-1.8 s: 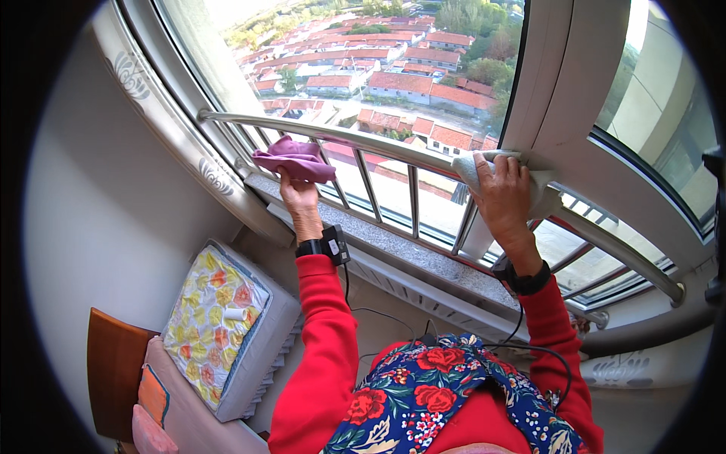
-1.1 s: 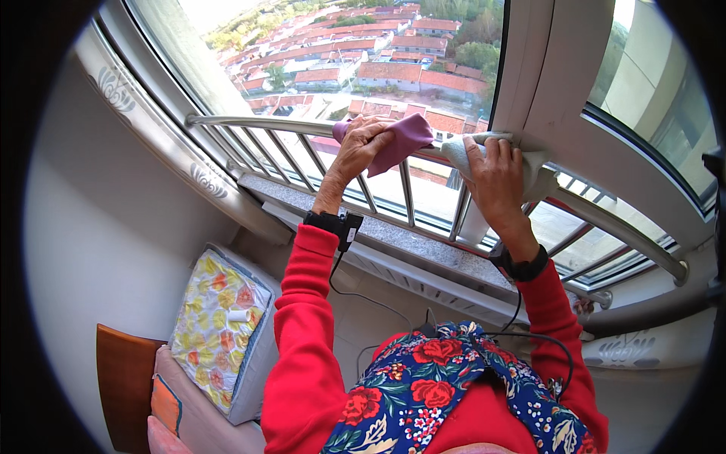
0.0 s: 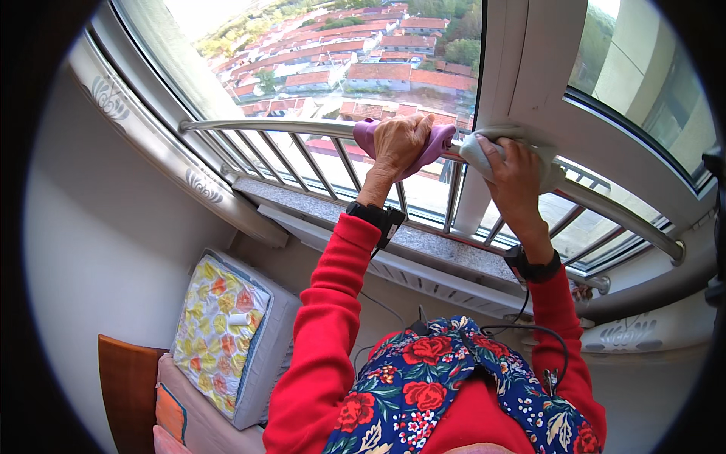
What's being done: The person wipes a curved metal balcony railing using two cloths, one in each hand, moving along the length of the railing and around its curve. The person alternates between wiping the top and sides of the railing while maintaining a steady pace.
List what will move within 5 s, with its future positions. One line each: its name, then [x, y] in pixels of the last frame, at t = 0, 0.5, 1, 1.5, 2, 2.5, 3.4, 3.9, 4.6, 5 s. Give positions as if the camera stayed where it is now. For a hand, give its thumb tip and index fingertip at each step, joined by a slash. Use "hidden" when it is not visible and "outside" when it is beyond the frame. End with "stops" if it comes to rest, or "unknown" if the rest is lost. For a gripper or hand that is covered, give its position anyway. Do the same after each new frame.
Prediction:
pale grey-green cloth: [509, 160] [630, 212] [668, 235] [623, 212] [526, 169] [632, 212] [619, 210] [554, 181] [577, 187] [571, 189]
left hand: [433, 116]/[422, 129] [431, 113]/[421, 128] [444, 127]/[434, 132] [443, 120]/[430, 137] [440, 117]/[428, 132] [416, 119]/[412, 115] [421, 116]/[412, 128] [424, 113]/[415, 130] [430, 116]/[420, 133] [431, 116]/[422, 133]
right hand: [486, 171]/[482, 139] [616, 208]/[626, 194] [663, 230]/[671, 228] [602, 207]/[617, 190] [497, 179]/[500, 147] [604, 207]/[619, 192] [587, 208]/[609, 191] [549, 183]/[554, 168] [561, 187]/[571, 166] [549, 197]/[557, 172]

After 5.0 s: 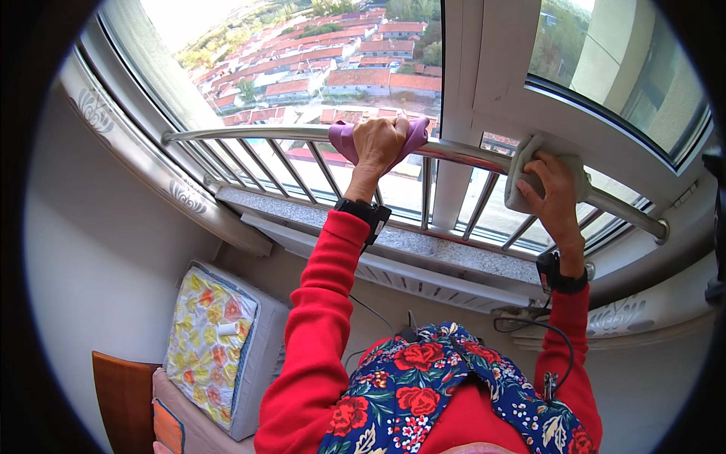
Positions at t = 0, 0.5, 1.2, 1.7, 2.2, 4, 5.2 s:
pale grey-green cloth: [543, 176] [544, 176] [625, 209] [648, 220] [620, 206] [532, 171] [648, 219]
right hand: [522, 185]/[528, 160] [503, 178]/[514, 147] [601, 214]/[610, 181] [640, 229]/[647, 201] [598, 209]/[600, 175] [479, 156]/[492, 135] [653, 203]/[651, 205]

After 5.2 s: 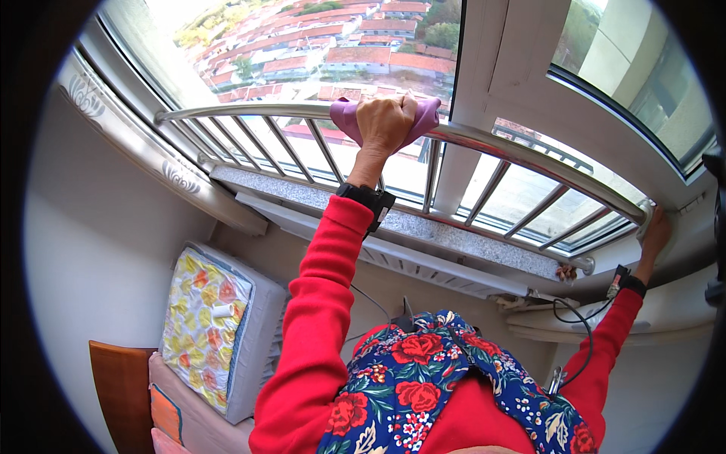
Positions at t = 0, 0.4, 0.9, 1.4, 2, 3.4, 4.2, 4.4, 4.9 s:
pale grey-green cloth: [651, 221] [590, 189] [521, 159] [532, 163] stops
left hand: [409, 95]/[400, 110] [410, 95]/[401, 110] [411, 96]/[403, 111] [411, 97]/[404, 112] [411, 97]/[404, 112] [404, 87]/[406, 87] [422, 127]/[425, 109] [441, 213]/[455, 184] [545, 432]/[561, 432]
right hand: [658, 206]/[655, 207] [574, 165]/[578, 156] [474, 166]/[483, 119] [502, 169]/[506, 125] [491, 158]/[504, 125] [489, 154]/[501, 123] [489, 153]/[503, 124] [493, 152]/[504, 121] [498, 150]/[507, 121]

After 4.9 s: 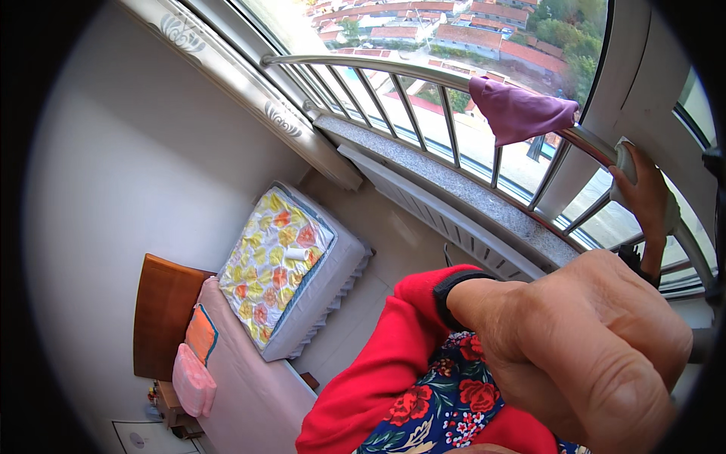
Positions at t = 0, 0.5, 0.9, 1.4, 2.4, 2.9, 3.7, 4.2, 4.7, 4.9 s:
pale grey-green cloth: [642, 191] [639, 178] [635, 164] [637, 154] [632, 149] [630, 151] [634, 158] [634, 156] [642, 183] [646, 189]
left hand: [617, 448]/[629, 449] [620, 433]/[634, 436] [589, 428]/[607, 433] [570, 438]/[590, 449] [547, 446]/outside [548, 441]/outside [597, 424]/[629, 446] [601, 427]/[636, 452] [559, 265]/[587, 251] [511, 192]/[522, 180]
right hand: [614, 168]/[627, 142] [620, 166]/[632, 139] [624, 162]/[634, 134] [626, 160]/[636, 132] [624, 161]/[633, 135] [618, 158]/[625, 135] [617, 157]/[624, 138] [621, 160]/[633, 131] [614, 164]/[628, 140] [610, 169]/[626, 145]

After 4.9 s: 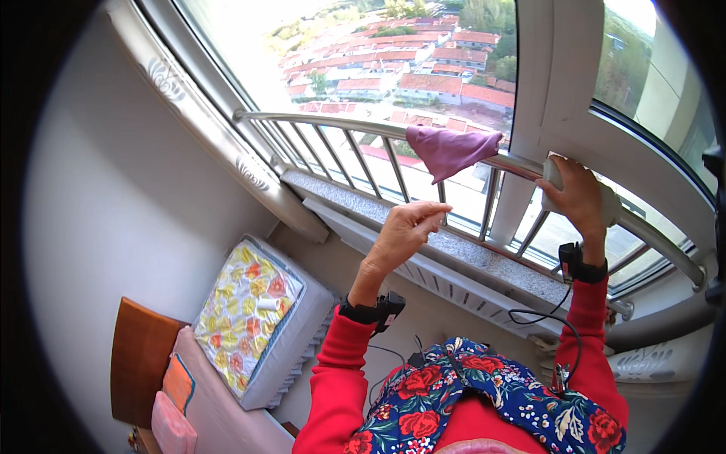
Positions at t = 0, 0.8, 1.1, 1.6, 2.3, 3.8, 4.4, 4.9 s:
left hand: [442, 217]/[452, 206] [491, 168]/[484, 132] [481, 176]/[477, 135] [422, 164]/[427, 167] [432, 136]/[433, 133] [444, 156]/[448, 157] [453, 175]/[458, 182] [405, 137]/[409, 152]

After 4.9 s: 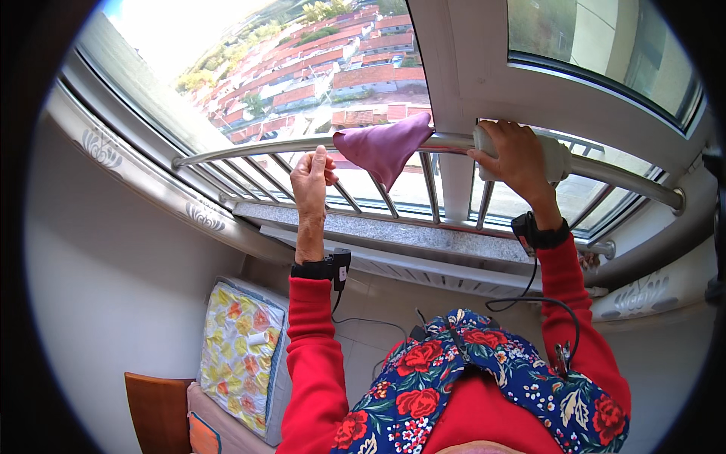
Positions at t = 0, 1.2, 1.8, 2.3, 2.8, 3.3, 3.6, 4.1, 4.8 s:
left hand: [324, 147]/[334, 160] [425, 113]/[415, 125] [428, 149]/[422, 119] [418, 124]/[415, 119] [394, 111]/[395, 117] [398, 115]/[400, 128] [414, 120]/[402, 126] [402, 122]/[400, 128] [402, 121]/[402, 130]
right hand: [469, 155]/[483, 123] [474, 150]/[485, 119] [473, 150]/[484, 120] [472, 153]/[484, 121] [471, 156]/[479, 122] [482, 138]/[480, 118] [481, 135]/[479, 121] [484, 132]/[490, 131] [487, 133]/[493, 130]

